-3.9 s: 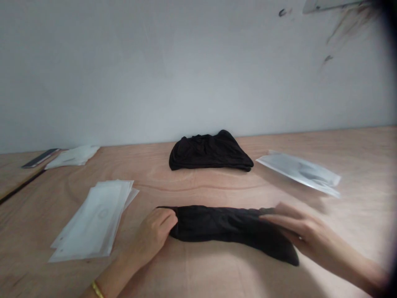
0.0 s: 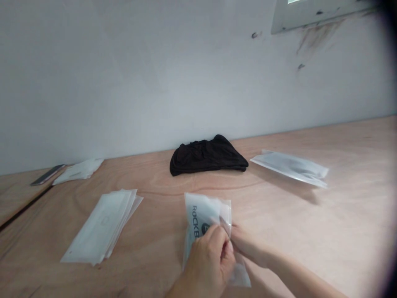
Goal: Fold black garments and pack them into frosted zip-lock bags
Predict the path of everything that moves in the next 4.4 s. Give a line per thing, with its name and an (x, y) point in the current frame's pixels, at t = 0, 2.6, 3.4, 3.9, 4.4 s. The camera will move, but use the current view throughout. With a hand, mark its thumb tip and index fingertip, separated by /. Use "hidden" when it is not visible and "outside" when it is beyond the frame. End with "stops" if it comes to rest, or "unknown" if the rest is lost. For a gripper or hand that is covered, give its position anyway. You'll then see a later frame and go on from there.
black fabric garment: (208, 156) (208, 156) (202, 157) (199, 171) (219, 233)
frosted zip-lock bag: (210, 236) (285, 166) (290, 169) stops
left hand: (224, 245)/(230, 258) (185, 214)/(187, 208) (178, 175)/(182, 174) (171, 201)/(176, 205) (181, 200)/(180, 200)
right hand: (217, 228)/(209, 233) (279, 166)/(286, 152) (239, 165)/(237, 167) (242, 190)/(241, 196) (240, 189)/(236, 189)

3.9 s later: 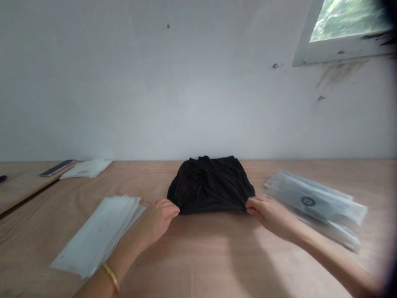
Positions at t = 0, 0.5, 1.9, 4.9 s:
black fabric garment: (211, 189) (226, 266) (239, 241) hidden
frosted zip-lock bag: (98, 234) (98, 234) (98, 234) (210, 263)
left hand: (176, 217)/(181, 222) (185, 217)/(184, 216) (186, 229)/(198, 228) (243, 271)/(246, 295)
right hand: (254, 217)/(253, 225) (252, 216)/(247, 215) (221, 271)/(205, 248) unknown

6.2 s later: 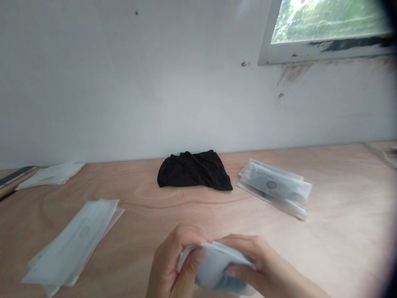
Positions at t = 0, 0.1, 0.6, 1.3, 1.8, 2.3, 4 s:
black fabric garment: (194, 170) (194, 170) (194, 170) (193, 247) (192, 252) (201, 234) (214, 258)
frosted zip-lock bag: (217, 265) (244, 214) (283, 198) stops
left hand: (198, 252)/(205, 249) (185, 231)/(185, 213) (165, 189)/(172, 186) (161, 227)/(161, 210) (150, 244)/(161, 239) (159, 237)/(162, 236) (203, 246)/(209, 234)
right hand: (229, 274)/(217, 263) (260, 222)/(243, 211) (239, 195)/(234, 189) (225, 206)/(221, 197) (238, 234)/(232, 232) (244, 220)/(240, 221) (218, 256)/(212, 240)

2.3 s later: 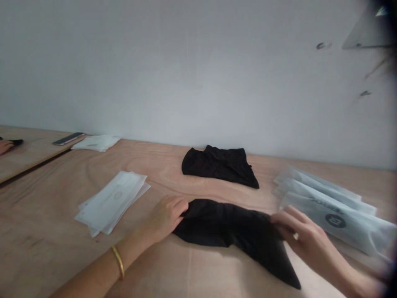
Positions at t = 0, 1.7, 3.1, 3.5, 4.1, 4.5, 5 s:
black fabric garment: (233, 228) (258, 257) (240, 269) hidden hidden hidden hidden
frosted zip-lock bag: (114, 199) (114, 199) (193, 232) (208, 238) (214, 225) (217, 217) (221, 236)
left hand: (181, 217)/(185, 217) (231, 240)/(237, 230) (213, 230)/(212, 242) (236, 250)/(237, 265) (240, 297)/(234, 263) (233, 265)/(227, 267) (183, 226)/(195, 230)
right hand: (277, 228)/(270, 228) (247, 254)/(239, 236) (229, 251)/(221, 241) unknown

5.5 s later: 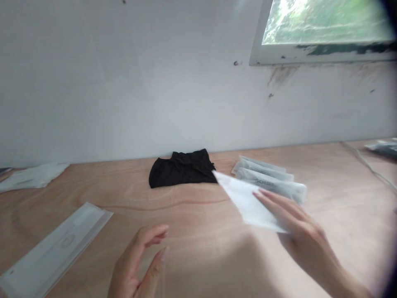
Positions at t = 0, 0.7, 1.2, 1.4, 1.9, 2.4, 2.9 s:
black fabric garment: (184, 170) (181, 170) (179, 238) (180, 235) (177, 248) (182, 223) (174, 232)
frosted zip-lock bag: (254, 204) (275, 210) stops
right hand: (270, 221)/(251, 199) (214, 192)/(213, 184) (211, 196)/(203, 185) (208, 192)/(204, 193) (212, 207)/(208, 204) (227, 211)/(221, 215) (209, 237)/(202, 234)

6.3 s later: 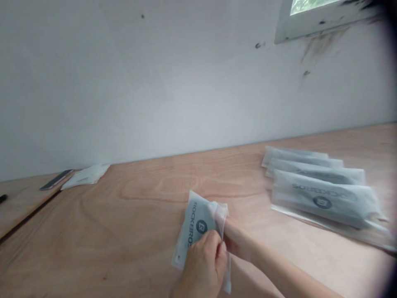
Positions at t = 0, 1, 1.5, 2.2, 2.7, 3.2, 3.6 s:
frosted zip-lock bag: (202, 233) (203, 223) (248, 255) (296, 169) (286, 182) (218, 216) (217, 212)
left hand: (222, 250)/(226, 259) (209, 258)/(221, 261) unknown

